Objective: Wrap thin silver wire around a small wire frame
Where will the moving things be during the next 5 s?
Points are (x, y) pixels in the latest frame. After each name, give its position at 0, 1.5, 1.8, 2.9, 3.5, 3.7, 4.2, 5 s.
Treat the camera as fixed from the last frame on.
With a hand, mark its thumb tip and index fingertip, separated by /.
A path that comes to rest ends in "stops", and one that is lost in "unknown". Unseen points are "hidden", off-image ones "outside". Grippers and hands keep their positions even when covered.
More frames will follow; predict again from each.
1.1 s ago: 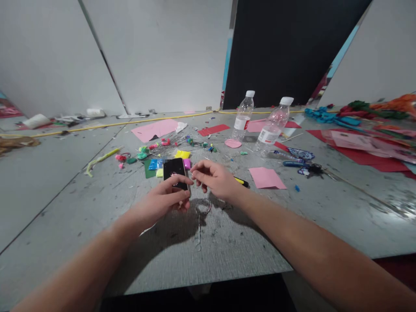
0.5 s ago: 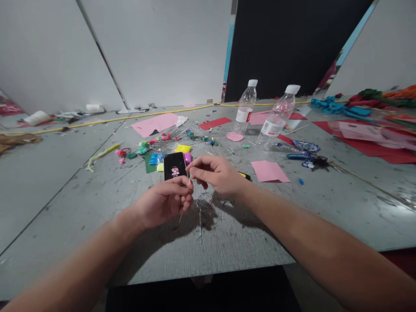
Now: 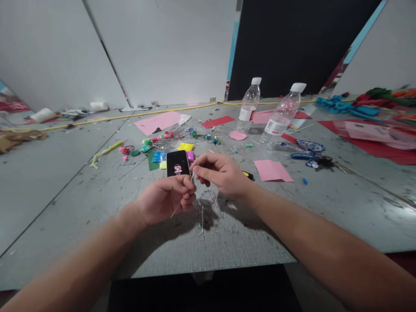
small looped silver wire frame: (206, 200) (206, 200) (206, 200) (209, 200) (200, 197) (197, 186) (193, 172) (193, 172)
thin silver wire: (190, 181) hidden hidden (202, 167) (207, 172) (214, 170) (212, 197) (213, 173)
left hand: (188, 193)/(190, 189) (187, 189)/(196, 189) (181, 179)/(191, 179) (209, 207)/(205, 203) (202, 200)/(198, 205) (201, 190)/(195, 196) (200, 181)/(194, 185) (198, 181)/(194, 184)
right hand: (190, 171)/(192, 172) (187, 199)/(176, 208) (178, 211)/(174, 201) (202, 152)/(203, 149) (215, 178)/(213, 178) (222, 174)/(222, 176) (229, 207)/(224, 209) (221, 173)/(224, 171)

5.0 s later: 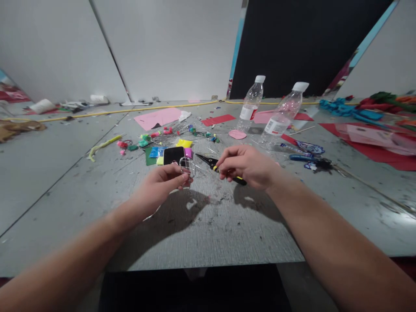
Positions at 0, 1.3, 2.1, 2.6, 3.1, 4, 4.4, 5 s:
small looped silver wire frame: (187, 168) (186, 176) (186, 178) (184, 181) (185, 183) (185, 183) (187, 184) (177, 178)
thin silver wire: (208, 170) (199, 171) (198, 170) (194, 171) (198, 172) (196, 175) (198, 174) (190, 174)
left hand: (193, 177)/(189, 180) (194, 183)/(190, 187) (194, 183)/(189, 191) (195, 188)/(187, 197) (196, 187)/(190, 196) (196, 190)/(190, 200) (198, 192)/(192, 200) (193, 183)/(183, 184)
right hand: (217, 170)/(220, 168) (201, 175)/(205, 174) (202, 174)/(203, 173) (197, 178)/(198, 172) (199, 172)/(204, 172) (194, 177)/(203, 178) (195, 175)/(204, 176) (188, 178)/(190, 174)

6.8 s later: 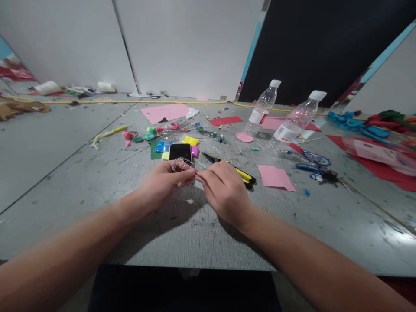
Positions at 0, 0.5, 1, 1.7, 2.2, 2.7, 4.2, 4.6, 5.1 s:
small looped silver wire frame: (183, 166) (183, 169) (184, 168) (186, 170) (187, 167) (187, 169) (188, 172) (191, 178) (188, 172)
thin silver wire: (198, 176) (197, 176) (198, 179) (203, 186) (205, 180) (204, 184) (200, 179) (203, 178) (207, 177)
left hand: (200, 173)/(191, 175) (199, 175)/(191, 173) (200, 177)/(195, 167) (198, 179)/(194, 175) (200, 177)/(193, 180) (200, 177)/(195, 185) (200, 184)/(200, 180) (203, 189)/(203, 180) (204, 181)/(199, 177)
right hand: (200, 176)/(196, 180) (199, 174)/(197, 184) (197, 177)/(198, 183) (192, 181)/(199, 179) (196, 190)/(199, 179) (194, 190)/(200, 181) (202, 181)/(201, 189) (202, 187)/(203, 192) (197, 179)/(201, 180)

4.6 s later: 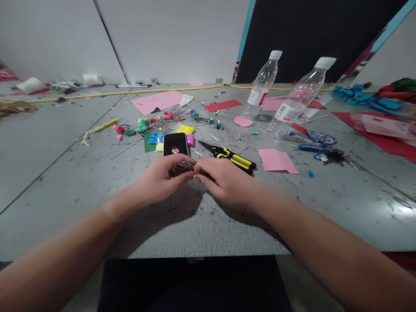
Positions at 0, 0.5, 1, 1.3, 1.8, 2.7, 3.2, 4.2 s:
small looped silver wire frame: (184, 168) (180, 162) (176, 161) (177, 162) (176, 159) (176, 158) (173, 157) (172, 159)
thin silver wire: (197, 167) (201, 165) (194, 164) (195, 162) (201, 158) (200, 160) (199, 163) (192, 162)
left hand: (197, 179)/(198, 170) (197, 170)/(192, 167) (195, 165)/(188, 162) (197, 163)/(187, 159) (193, 159)/(184, 159) (191, 161)/(185, 163) (189, 161)/(183, 162) (189, 162)/(181, 159)
right hand: (197, 176)/(198, 182) (190, 169)/(195, 169) (188, 159)/(207, 152) (192, 154)/(213, 148) (194, 158)/(204, 143) (197, 160)/(199, 148) (201, 153)/(205, 149) (193, 164)/(194, 163)

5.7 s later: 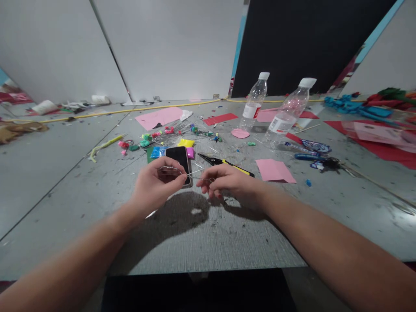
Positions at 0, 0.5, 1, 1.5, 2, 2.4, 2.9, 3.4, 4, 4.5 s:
small looped silver wire frame: (172, 172) (174, 175) (176, 171) (172, 171) (170, 171) (171, 173) (171, 173) (176, 186) (182, 192) (182, 189)
thin silver wire: (196, 172) (195, 178) (195, 175) (195, 175) (195, 173) (195, 173) (195, 174) (197, 183) (202, 188) (202, 185)
left hand: (190, 179)/(180, 174) (189, 179)/(183, 176) (191, 175)/(183, 173) (189, 177)/(181, 171) (187, 173)/(181, 171) (187, 174)/(182, 172) (188, 175)/(184, 173) (193, 188)/(190, 187) (196, 194)/(194, 204) (195, 190)/(193, 200)
right hand: (206, 188)/(199, 190) (193, 180)/(199, 188) (197, 175)/(201, 183) (199, 170)/(201, 182) (196, 173)/(201, 181) (194, 176)/(205, 180) (195, 178)/(200, 178) (207, 182)/(206, 188) (206, 189)/(207, 188) (209, 191)/(199, 179)

